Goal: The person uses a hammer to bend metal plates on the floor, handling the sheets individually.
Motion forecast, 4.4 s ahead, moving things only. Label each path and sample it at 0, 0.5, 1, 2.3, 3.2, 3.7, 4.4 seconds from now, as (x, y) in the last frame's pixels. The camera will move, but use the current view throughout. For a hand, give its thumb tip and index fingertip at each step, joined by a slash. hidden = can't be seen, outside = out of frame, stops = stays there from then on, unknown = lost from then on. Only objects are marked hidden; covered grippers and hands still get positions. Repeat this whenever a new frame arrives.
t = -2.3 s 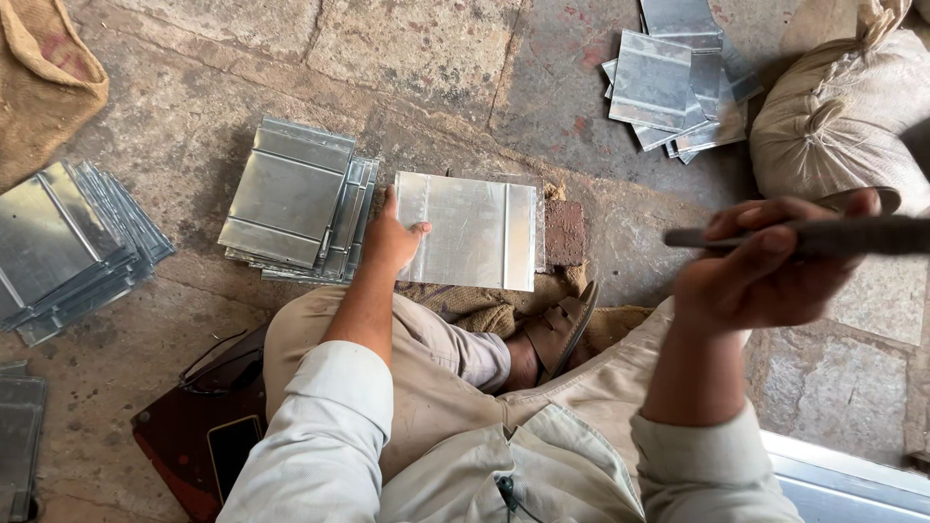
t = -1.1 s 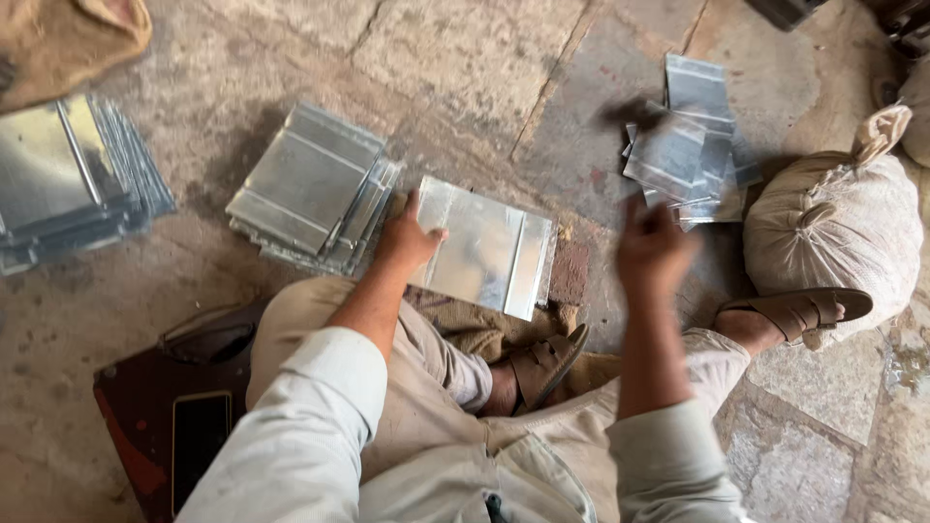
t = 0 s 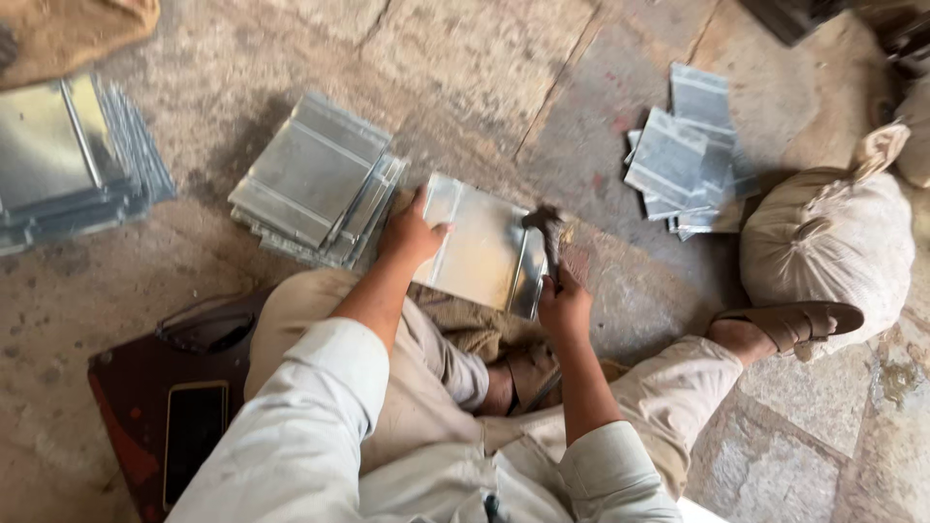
ball-peen hammer: (551, 247) (826, 282) (831, 161) (616, 223) (846, 290) (606, 244) (573, 265)
grooved shiny metal sheet: (478, 247) (483, 250) (478, 250) (470, 250) (465, 256) (466, 247) (460, 245)
left hand: (452, 229)/(421, 182) (451, 231)/(416, 184) (445, 231)/(412, 185) (437, 229)/(408, 184) (430, 228)/(405, 187) (424, 222)/(404, 203) (418, 214)/(395, 203)
right hand: (563, 268)/(563, 269) (697, 254)/(694, 246) (816, 225)/(805, 220) (611, 264)/(620, 288) (790, 296)/(824, 276) (599, 281)/(608, 278) (572, 305)/(583, 292)

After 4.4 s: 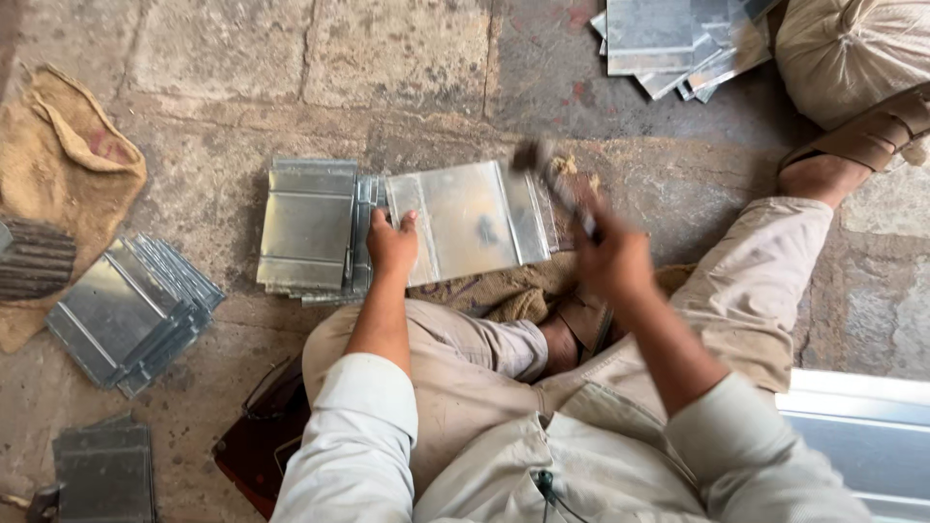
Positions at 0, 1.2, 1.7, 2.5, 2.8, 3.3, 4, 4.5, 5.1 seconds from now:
ball-peen hammer: (561, 190) (571, 229) (847, 201) (836, 273) (553, 221) (652, 268) (730, 299) (753, 187) (567, 252)
right hand: (577, 230)/(586, 211) (569, 257)/(573, 247) (765, 215)/(825, 189) (690, 243)/(708, 216) (568, 263)/(578, 250) (595, 276)/(599, 251) (611, 268)/(628, 241) (704, 227)/(715, 195) (580, 289)/(584, 263)

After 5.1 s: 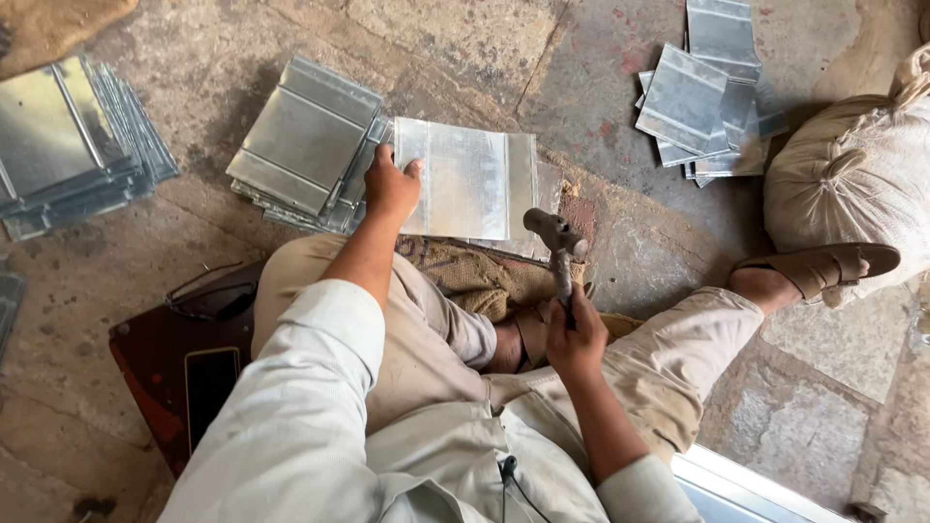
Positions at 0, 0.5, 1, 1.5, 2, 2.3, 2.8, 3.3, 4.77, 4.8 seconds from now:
ball-peen hammer: (561, 266) (705, 197) (582, 186) (578, 179) (612, 158) (559, 260) (811, 228) (602, 188) (614, 209) (608, 207)
grooved shiny metal sheet: (464, 180) (474, 200) (479, 202) (478, 201) (474, 186) (468, 188) (474, 194) stops
left hand: (418, 163)/(389, 149) (430, 171)/(407, 152) (436, 172)/(411, 150) (437, 178)/(411, 157) (426, 163)/(400, 147) (423, 164)/(397, 153) (432, 170)/(414, 143) stops
right hand: (558, 305)/(572, 283) (669, 245)/(670, 235) (577, 234)/(592, 219) (570, 228)/(582, 212) (603, 215)/(619, 199) (559, 285)/(563, 279) (733, 261)/(735, 247) (597, 240)/(610, 228) (598, 256)/(625, 217) (592, 256)/(613, 215)

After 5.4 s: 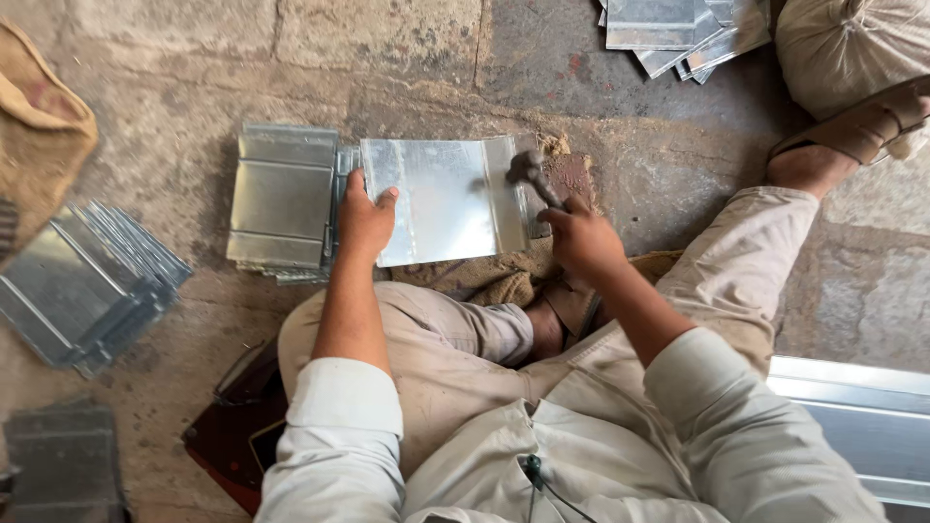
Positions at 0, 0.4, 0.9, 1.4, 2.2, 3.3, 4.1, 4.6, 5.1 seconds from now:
ball-peen hammer: (543, 190) (564, 187) (548, 198) (548, 201) (563, 203) (557, 231) (608, 265) (616, 245) (817, 78)
grooved shiny metal sheet: (443, 199) (445, 200) (443, 198) (444, 202) (440, 196) (440, 192) (464, 171) (473, 166) (477, 191)
left hand: (393, 191)/(369, 171) (391, 190)/(371, 173) (391, 191)/(373, 174) (388, 191)/(370, 174) (382, 190)/(366, 176) (381, 186)/(360, 176) (388, 209)/(390, 180) (436, 204)/(391, 170) (459, 203)/(394, 169)
right hand: (553, 221)/(541, 210) (561, 213)/(546, 206) (560, 222)/(544, 213) (558, 229)/(544, 221) (567, 234)/(571, 200) (569, 259)/(572, 226) (604, 255)/(598, 245) (609, 253)/(618, 227) (796, 158)/(763, 143)

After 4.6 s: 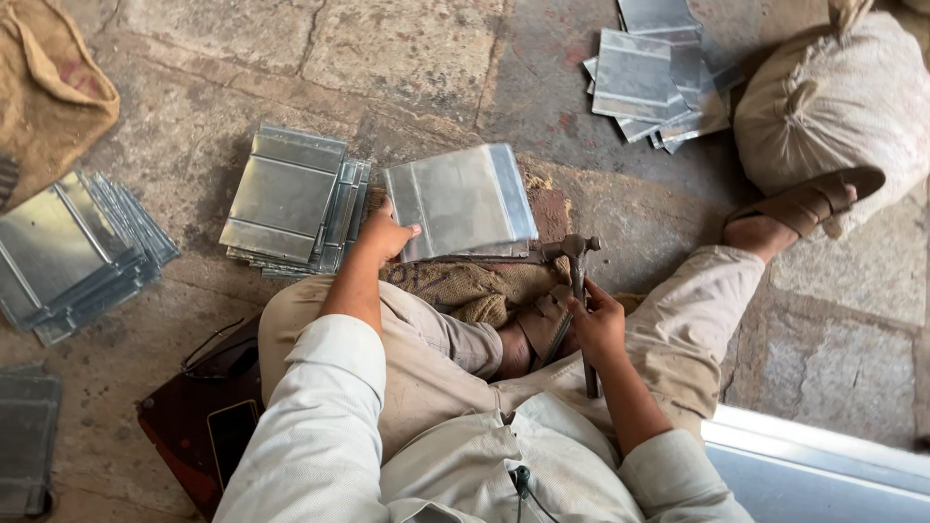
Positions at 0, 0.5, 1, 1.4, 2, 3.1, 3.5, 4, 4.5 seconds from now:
ball-peen hammer: (578, 291) (747, 152) (531, 194) (810, 162) (766, 17) (550, 178) (827, 224) (804, 41) (568, 179)
grooved shiny metal sheet: (459, 202) (459, 224) (467, 228) (468, 222) (468, 217) stops
left hand: (420, 230)/(382, 192) (441, 232)/(385, 192) (442, 233)/(391, 191) (446, 231)/(399, 191) (446, 225)/(399, 186) stops
right hand: (572, 297)/(582, 275) (731, 211)/(707, 198) (549, 215)/(556, 186) (734, 163)/(778, 140) (734, 103)/(718, 85) (562, 207)/(569, 220) (697, 195)/(678, 191) (739, 150)/(706, 158) (575, 222)/(579, 233)

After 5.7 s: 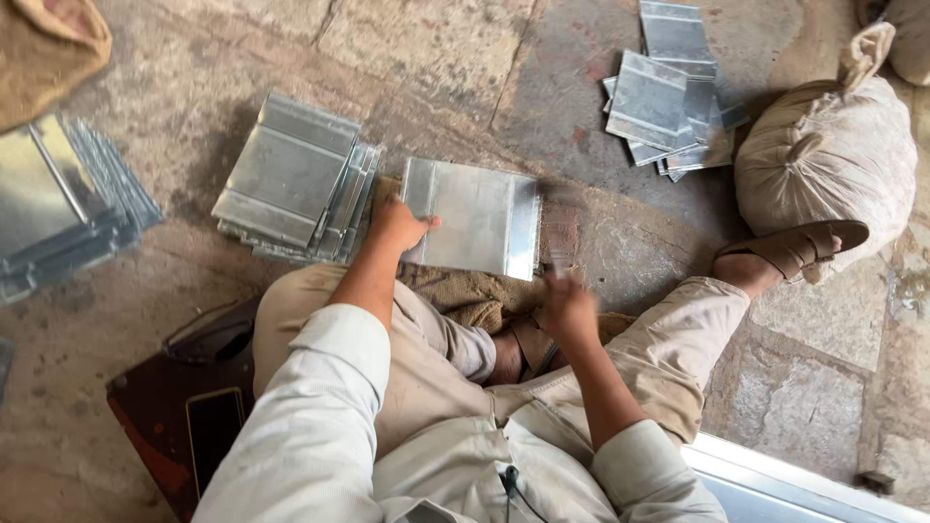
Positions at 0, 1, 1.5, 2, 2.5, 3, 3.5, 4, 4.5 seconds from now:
ball-peen hammer: (559, 247) (802, 164) (556, 229) (621, 265) (833, 322) (629, 187) (531, 239) (664, 300) (820, 317)
grooved shiny metal sheet: (468, 218) (463, 218) (461, 220) (466, 216) (451, 211) stops
left hand: (440, 223)/(392, 201) (432, 221)/(376, 194) (431, 217)/(380, 200) (433, 218)/(383, 200) (417, 211)/(371, 200) stops
right hand: (560, 274)/(558, 285) (727, 240)/(704, 239) (558, 271)/(564, 287) (585, 288)/(583, 283) (756, 308)/(742, 289) (620, 249)/(608, 263) (541, 282)/(545, 299) (596, 299)/(591, 300) (727, 321)/(705, 297)

